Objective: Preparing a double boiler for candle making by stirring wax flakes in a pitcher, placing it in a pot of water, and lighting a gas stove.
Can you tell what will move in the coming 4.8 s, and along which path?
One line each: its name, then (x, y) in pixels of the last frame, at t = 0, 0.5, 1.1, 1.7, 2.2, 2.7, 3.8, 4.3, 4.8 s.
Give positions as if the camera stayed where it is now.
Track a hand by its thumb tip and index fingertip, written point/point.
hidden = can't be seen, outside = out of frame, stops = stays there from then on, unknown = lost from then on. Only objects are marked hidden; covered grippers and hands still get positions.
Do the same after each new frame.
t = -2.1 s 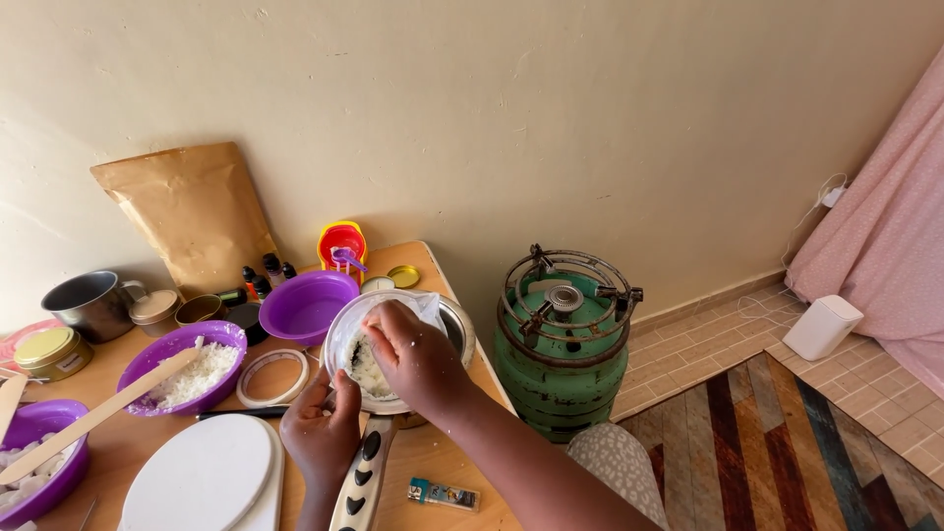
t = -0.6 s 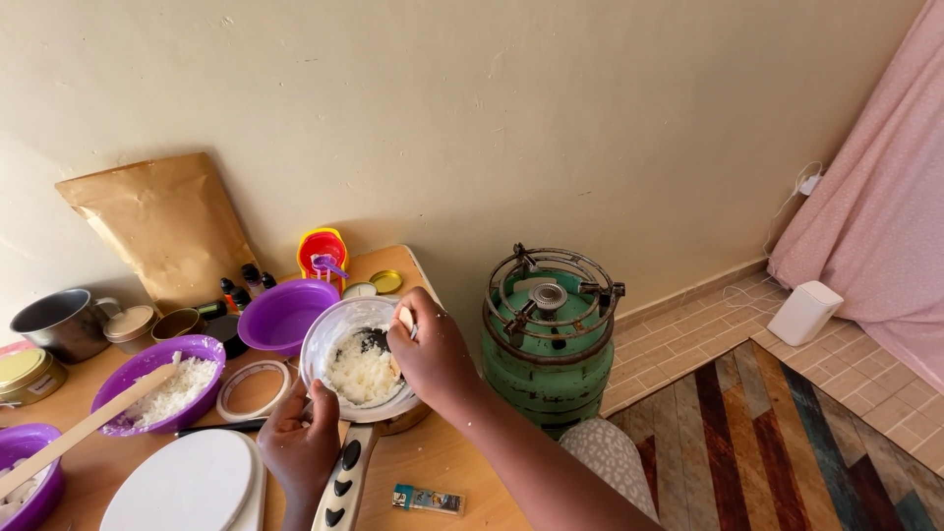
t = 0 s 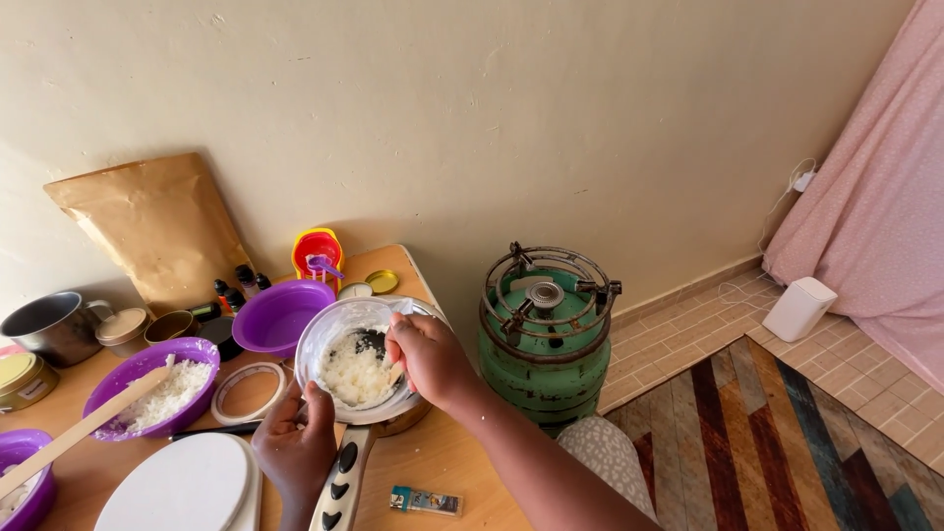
wooden stirring stick: (394, 369) (382, 386) (373, 381) (374, 368) (398, 342) (385, 330) (355, 335) (365, 332) (335, 349)
right hand: (398, 317)/(396, 361) (406, 348)/(393, 374) (376, 389)/(374, 379) (391, 371)/(392, 368) (391, 336)/(387, 334) (367, 329)/(359, 320) (357, 321)/(357, 331) (371, 329)/(378, 326) (318, 361)/(331, 356)

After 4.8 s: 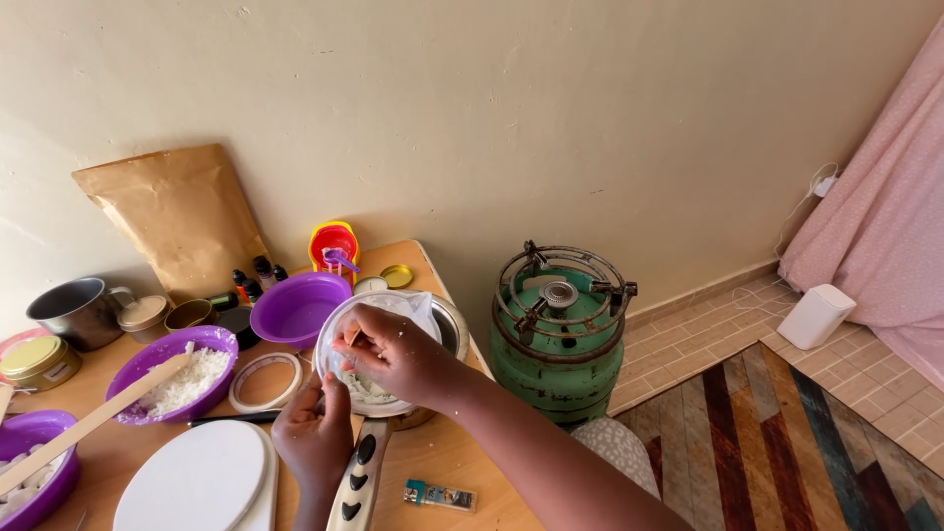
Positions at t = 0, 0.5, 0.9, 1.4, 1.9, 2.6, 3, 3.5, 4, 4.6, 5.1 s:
wooden stirring stick: (356, 342) (354, 323) (371, 320) (392, 316) (411, 312) (426, 328) (427, 336) (422, 332) (417, 363) (400, 347) (377, 370)
left hand: (328, 377)/(349, 383) (326, 377)/(339, 365) (328, 378)/(347, 382) (328, 377)/(349, 380) (325, 376)/(346, 378) (325, 377)/(343, 405) (326, 377)/(346, 396) (325, 378)/(345, 412) (315, 381)/(330, 421) (314, 380)/(326, 380) (163, 400)/(173, 390)
right hand: (339, 354)/(352, 350) (345, 335)/(372, 332) (361, 304)/(371, 310) (392, 300)/(395, 302) (405, 317)/(398, 326) (414, 330)/(404, 327) (423, 327)/(418, 322) (418, 328)/(416, 316) (428, 396)/(459, 345) (425, 493)/(431, 469) (422, 505)/(429, 476)

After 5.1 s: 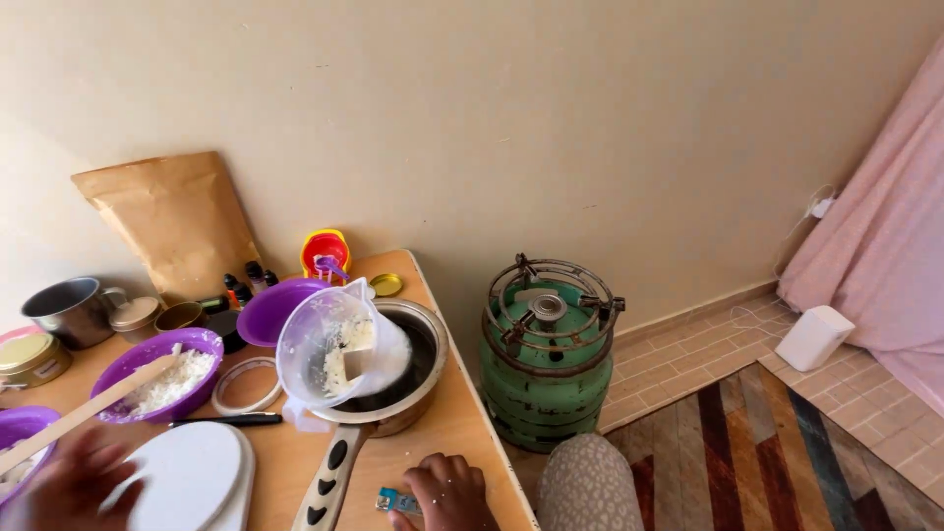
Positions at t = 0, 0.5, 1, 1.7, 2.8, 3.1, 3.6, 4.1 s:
teal lighter: (401, 503) (458, 439) (516, 352) (512, 314) (515, 328) stops
left hand: (146, 399)/(157, 389) (410, 484)/(382, 454) (522, 356)/(526, 361) (527, 332)/(529, 335) (537, 345)/(537, 345) stops
right hand: (392, 510)/(402, 482) (446, 454)/(458, 442) (541, 389)/(550, 365) (541, 361)/(546, 367) (564, 377)/(568, 379) (564, 386)/(568, 381) (561, 376)/(560, 375) (561, 376)/(561, 384)

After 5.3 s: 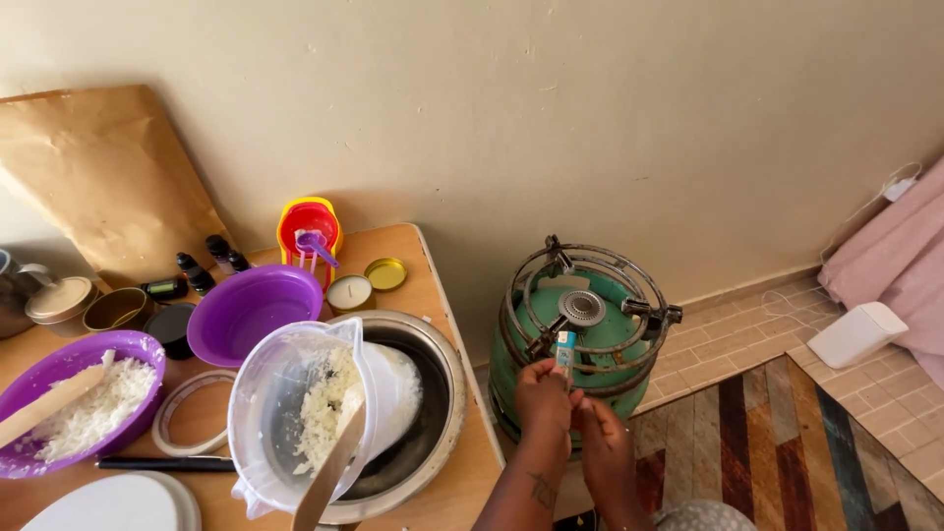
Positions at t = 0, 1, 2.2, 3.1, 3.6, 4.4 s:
teal lighter: (565, 355) hidden (637, 396) (537, 358) (548, 366) (555, 373)
left hand: (555, 371)/(556, 364) (556, 370)/(566, 368) (646, 402)/(645, 409) (549, 360)/(543, 360) (554, 365)/(543, 360) (563, 366)/(551, 364)
right hand: (586, 399)/(564, 413) (575, 282)/(617, 304) (623, 425)/(620, 394) (579, 369)/(612, 356) (587, 373)/(599, 368) (587, 375)/(592, 375)

